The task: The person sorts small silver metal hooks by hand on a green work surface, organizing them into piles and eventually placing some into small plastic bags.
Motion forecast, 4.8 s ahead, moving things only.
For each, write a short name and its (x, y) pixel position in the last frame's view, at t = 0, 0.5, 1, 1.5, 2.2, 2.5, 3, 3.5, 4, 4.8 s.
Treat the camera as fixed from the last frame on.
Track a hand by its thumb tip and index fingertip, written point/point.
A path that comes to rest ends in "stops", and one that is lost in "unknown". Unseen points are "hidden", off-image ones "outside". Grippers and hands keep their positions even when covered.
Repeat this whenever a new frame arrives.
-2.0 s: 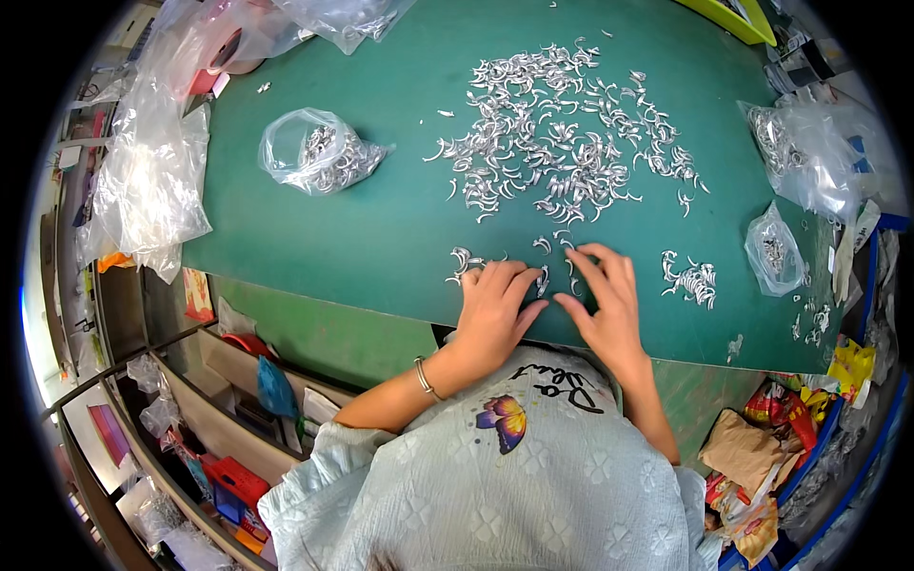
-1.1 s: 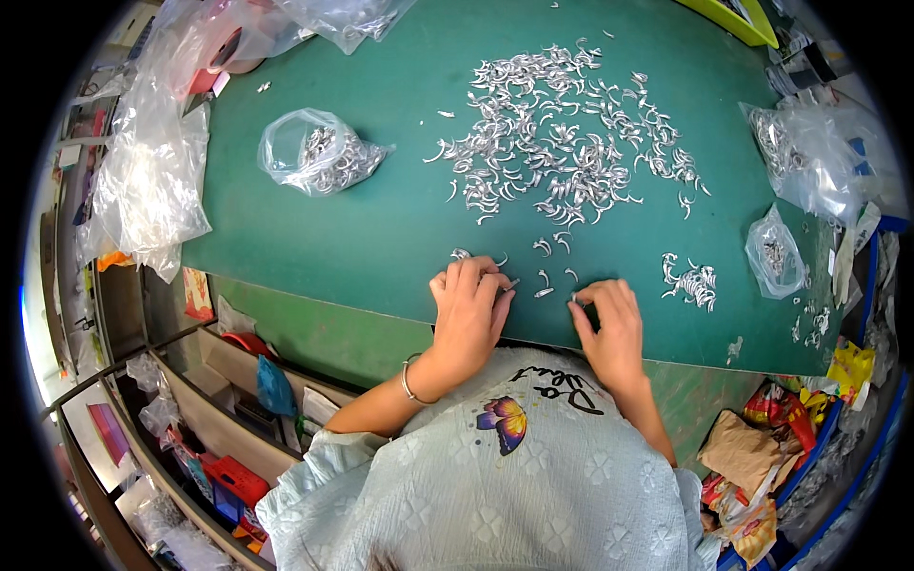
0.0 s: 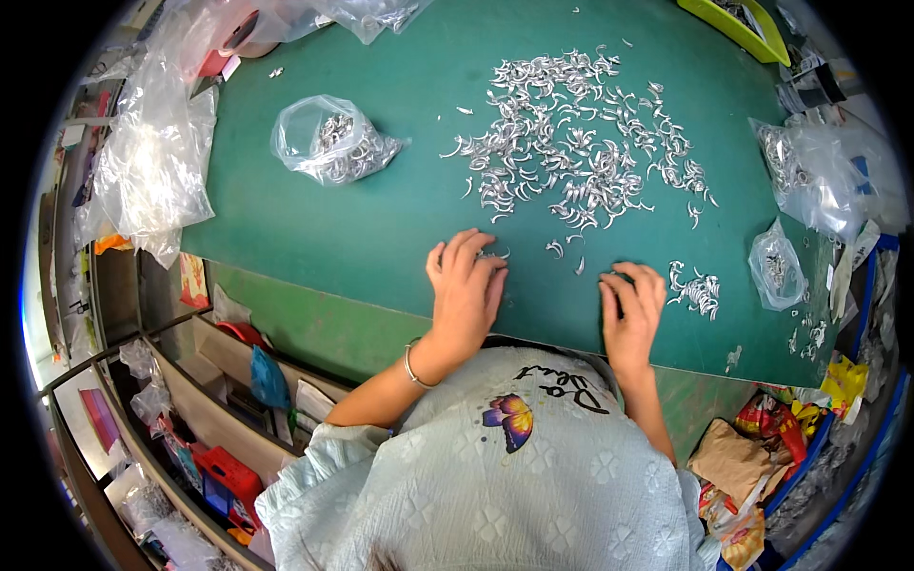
left hand: (498, 276)/(501, 262) (496, 269)/(498, 250) (527, 273)/(529, 244) (522, 273)/(527, 257) (512, 258)/(527, 231) (545, 272)/(565, 241) (544, 291)/(558, 268) (541, 283)/(551, 263) (544, 295)/(551, 277) (556, 326)/(559, 306)
right hand: (603, 286)/(606, 279) (579, 282)/(581, 258) (591, 296)/(594, 282) (636, 278)/(643, 273) (629, 247)/(645, 220) (571, 297)/(580, 244) (573, 327)/(587, 280) (591, 318)/(599, 275) (593, 327)/(609, 281) (573, 329)/(585, 285)

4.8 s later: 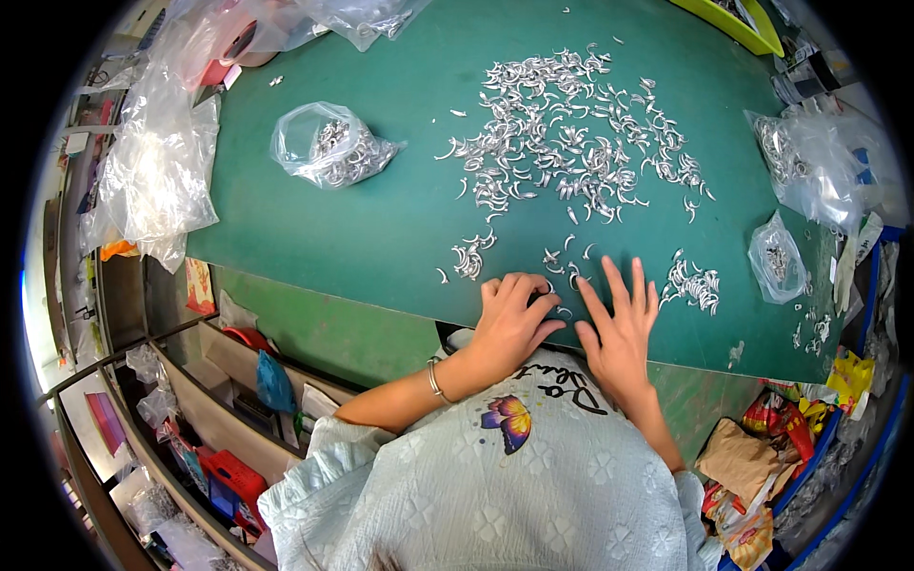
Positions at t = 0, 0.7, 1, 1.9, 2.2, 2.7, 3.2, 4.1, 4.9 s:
small bunch of silver hooks: (471, 256) (471, 256) (471, 256) (471, 256) (471, 256) (471, 256) (471, 256) (489, 263) (495, 257)
left hand: (554, 324)/(556, 303) (542, 311)/(549, 284) (539, 314)/(547, 290) (525, 305)/(528, 287) (538, 310)/(540, 292) (515, 289)/(524, 270) (507, 285)/(513, 258) (515, 295)/(510, 255) (505, 279)/(511, 266)
right hand: (571, 326)/(582, 282) (563, 337)/(581, 288) (560, 322)/(575, 309) (557, 317)/(547, 293) (580, 304)/(582, 278) (607, 275)/(612, 254) (556, 298)/(558, 289) (579, 291)/(582, 254) (584, 298)/(596, 253)

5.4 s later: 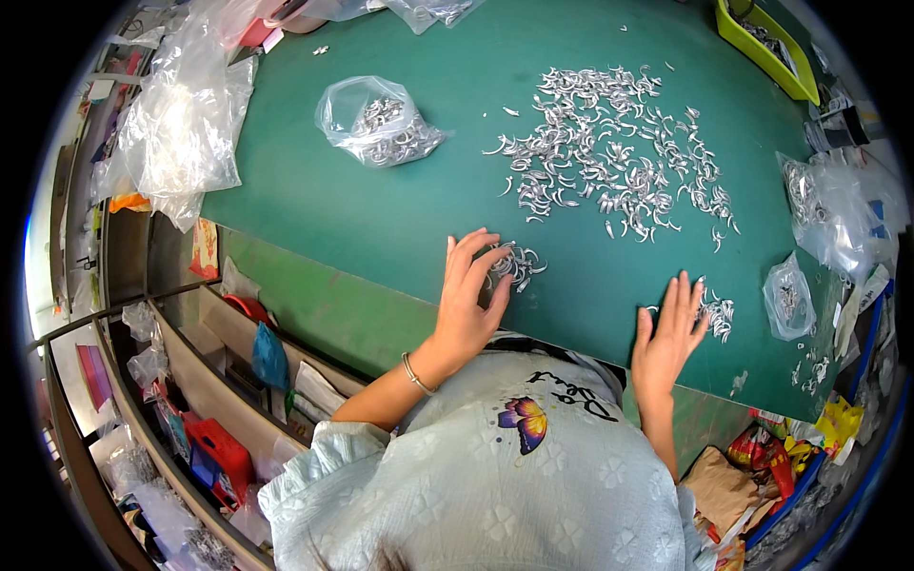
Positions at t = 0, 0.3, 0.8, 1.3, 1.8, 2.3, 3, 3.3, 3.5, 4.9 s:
small bunch of silver hooks: (518, 266) (518, 266) (493, 308) (468, 350) hidden hidden hidden hidden hidden hidden
small bunch of silver hooks: (715, 313) (715, 313) (715, 313) (715, 313) (715, 313) (688, 301) (691, 310) (681, 310) (676, 325) (607, 371)
left hand: (503, 278)/(506, 252) (496, 332)/(499, 320) (485, 293)/(533, 306) (491, 321)/(491, 348) (373, 71)/(382, 95) (409, 139)/(416, 134) (662, 324)/(700, 287) (620, 406)/(634, 402) (617, 390)/(625, 390) (617, 340)/(632, 358)
right hand: (644, 310)/(671, 280) (557, 313)/(572, 259) (500, 346)/(485, 306) (532, 335)/(522, 326) (584, 301)/(577, 292) (697, 308)/(702, 293) (699, 320)/(709, 285) (664, 326)/(676, 284) (662, 346)/(679, 304) (618, 378)/(636, 342)

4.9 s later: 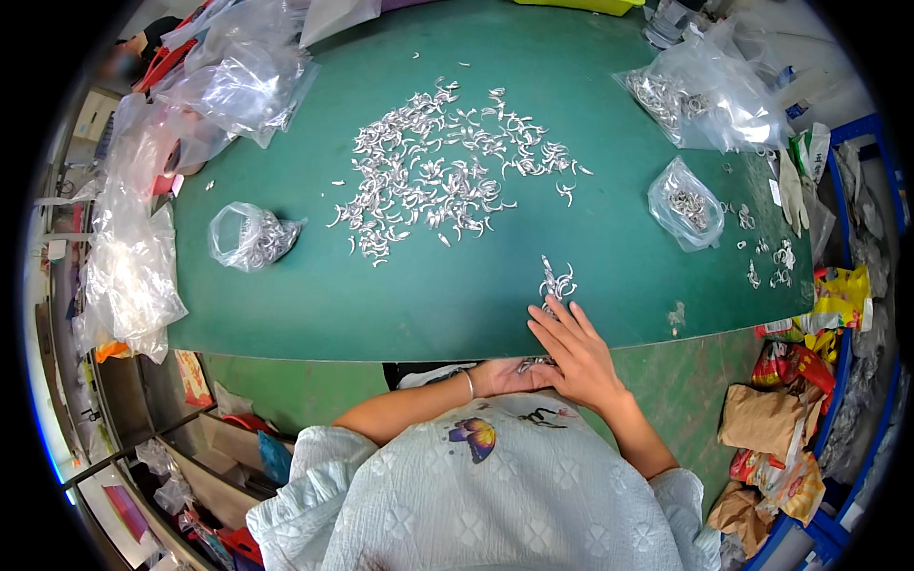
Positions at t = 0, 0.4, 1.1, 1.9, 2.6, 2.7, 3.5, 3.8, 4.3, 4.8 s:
small bunch of silver hooks: (531, 365) (526, 366) (522, 367) (473, 393) (679, 207) (693, 212) hidden hidden hidden hidden
left hand: (537, 333)/(562, 343) (544, 339)/(564, 352) (544, 338)/(567, 354) (495, 363)/(492, 385) (668, 182)/(680, 186) (685, 182)/(688, 189) (570, 243)/(584, 221) (406, 159)/(384, 131) (420, 168)/(423, 136) (435, 105)/(439, 85)
right hand: (537, 368)/(534, 327) (539, 403)/(532, 380) (539, 397)/(531, 374) (648, 303)/(636, 294) (638, 301)/(634, 293) (638, 301)/(634, 294) (626, 292)/(630, 275) (552, 188)/(566, 144) (505, 156)/(506, 129) (473, 115)/(472, 95)

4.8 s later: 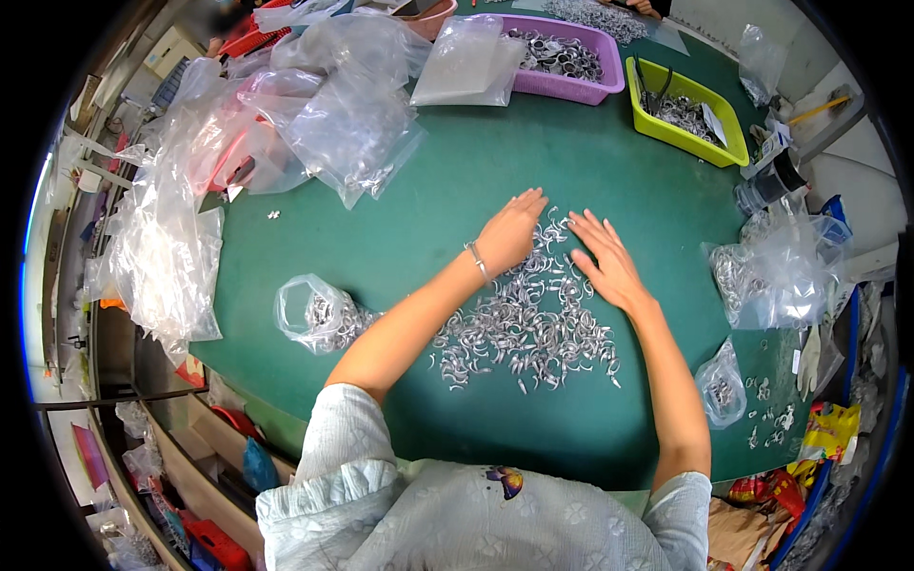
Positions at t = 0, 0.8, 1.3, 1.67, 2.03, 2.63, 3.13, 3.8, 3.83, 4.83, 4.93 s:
large pile of silver hooks: (528, 317) (534, 358) (534, 358) (534, 358) (534, 358) (534, 358) (534, 358) (532, 333) (533, 332) (513, 321) (515, 323)
small silver metal piece: hidden (563, 226) (588, 291) (600, 313) (603, 344) (601, 366) (588, 303) hidden hidden hidden hidden
left hand: (533, 219)/(541, 198) (554, 222)/(559, 229) (576, 279)/(585, 291) (587, 319)/(591, 313) (585, 351)/(594, 328) (581, 375)/(595, 353) (581, 302)/(584, 295) (583, 265)/(589, 233) (573, 282)/(580, 247) (518, 404)/(541, 375) (516, 405)/(536, 377)
right hand: (571, 252)/(571, 223) (602, 289)/(597, 266) (589, 294)/(588, 275) (591, 315)/(597, 304) (587, 345)/(601, 334) (585, 364)/(601, 354) (591, 314)/(596, 303) (576, 338)/(586, 309) (571, 343)/(585, 308) (542, 425)/(549, 386) (549, 426)/(553, 394)

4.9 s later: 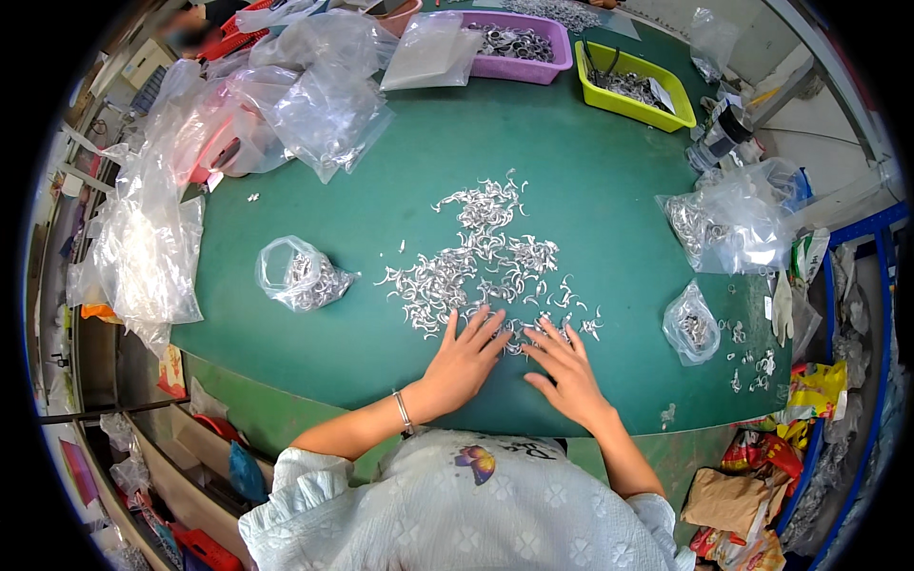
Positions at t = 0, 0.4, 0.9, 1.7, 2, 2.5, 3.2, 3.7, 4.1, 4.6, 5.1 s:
small silver metal piece: hidden hidden hidden (531, 187) (514, 271) (516, 309) (521, 323) (519, 321) (526, 315) stops
left hand: (491, 359)/(508, 328) (491, 339)/(499, 309) (447, 326)/(462, 310) (483, 263)/(479, 221) (502, 292)/(503, 260) (499, 325)/(505, 298) (504, 335)/(510, 312) (499, 332)/(510, 311) (506, 333)/(513, 307) (507, 325)/(513, 307) (509, 326)/(514, 304)
right hand: (526, 377)/(526, 343) (629, 174)/(636, 169) (645, 136)/(657, 140) (535, 192)/(539, 175) (512, 279)/(515, 247) (512, 316)/(518, 293) (515, 331)/(519, 315) (516, 327)/(518, 311) (518, 324)/(526, 307) stops

